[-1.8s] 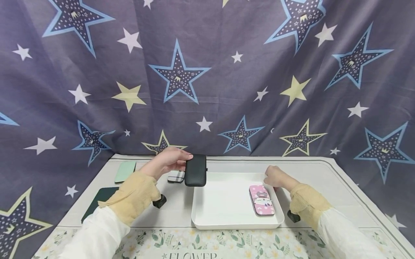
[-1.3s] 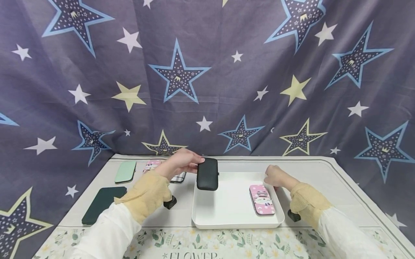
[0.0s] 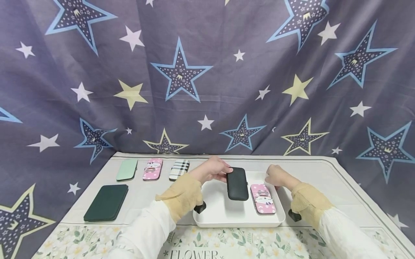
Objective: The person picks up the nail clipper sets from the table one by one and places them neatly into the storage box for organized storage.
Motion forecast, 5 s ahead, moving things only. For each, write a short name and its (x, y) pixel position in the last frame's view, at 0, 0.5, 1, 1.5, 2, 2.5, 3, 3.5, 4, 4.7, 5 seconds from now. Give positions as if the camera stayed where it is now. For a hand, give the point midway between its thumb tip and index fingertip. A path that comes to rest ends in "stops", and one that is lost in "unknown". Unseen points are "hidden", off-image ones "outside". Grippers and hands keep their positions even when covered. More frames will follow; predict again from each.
small black nail clipper case: (237, 184) (238, 192) (237, 195) (237, 197) stops
left hand: (227, 170) (229, 178) (227, 183) (228, 186) (228, 186) (226, 186) (225, 187) (225, 187) (225, 184) (229, 172) (230, 168)

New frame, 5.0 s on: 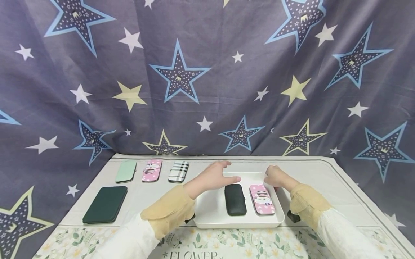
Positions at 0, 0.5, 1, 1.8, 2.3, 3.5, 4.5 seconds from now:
large dark green nail clipper case: (105, 204) (105, 204) (105, 204) (105, 204) (105, 204) (105, 204) (114, 204)
left hand: (229, 169) (222, 168) (208, 170) (176, 170) (155, 174) (119, 184) (115, 191)

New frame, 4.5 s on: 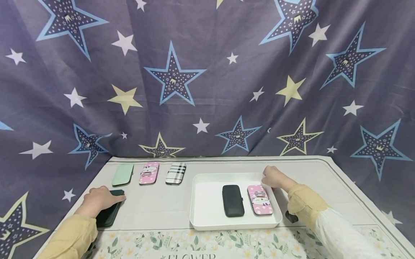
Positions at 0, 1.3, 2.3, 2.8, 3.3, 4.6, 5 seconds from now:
large dark green nail clipper case: (109, 209) (116, 202) (134, 195) (150, 187) (163, 182) (203, 182) (211, 187)
left hand: (112, 194) (115, 185) (138, 177) (152, 170) (165, 162) (204, 165) (210, 171)

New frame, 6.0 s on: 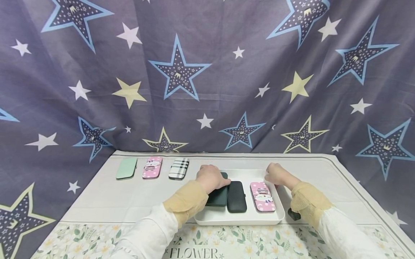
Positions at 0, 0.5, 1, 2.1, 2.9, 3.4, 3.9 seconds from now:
left hand: (216, 176) (215, 180) (215, 181) (214, 182) (215, 183) (216, 177) (210, 159)

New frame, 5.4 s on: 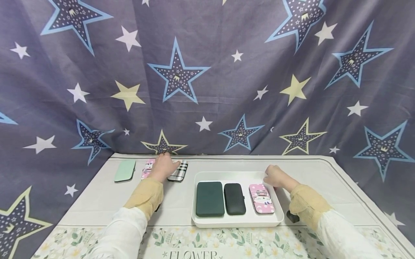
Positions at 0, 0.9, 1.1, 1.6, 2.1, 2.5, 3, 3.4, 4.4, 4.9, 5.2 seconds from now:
plaid nail clipper case: (180, 171) (180, 171) (180, 170) (180, 171) (180, 171) (181, 170) (180, 170) (178, 170) (178, 165) (179, 163) (181, 160)

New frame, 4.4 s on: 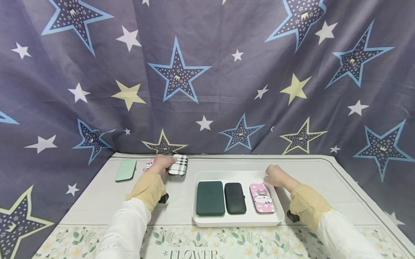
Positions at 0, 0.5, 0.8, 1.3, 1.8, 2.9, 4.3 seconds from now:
plaid nail clipper case: (178, 165) (180, 162) (182, 160) (187, 158) (198, 159) (235, 171) (254, 181)
left hand: (170, 159) (173, 157) (174, 154) (181, 153) (192, 153) (227, 163) (243, 175)

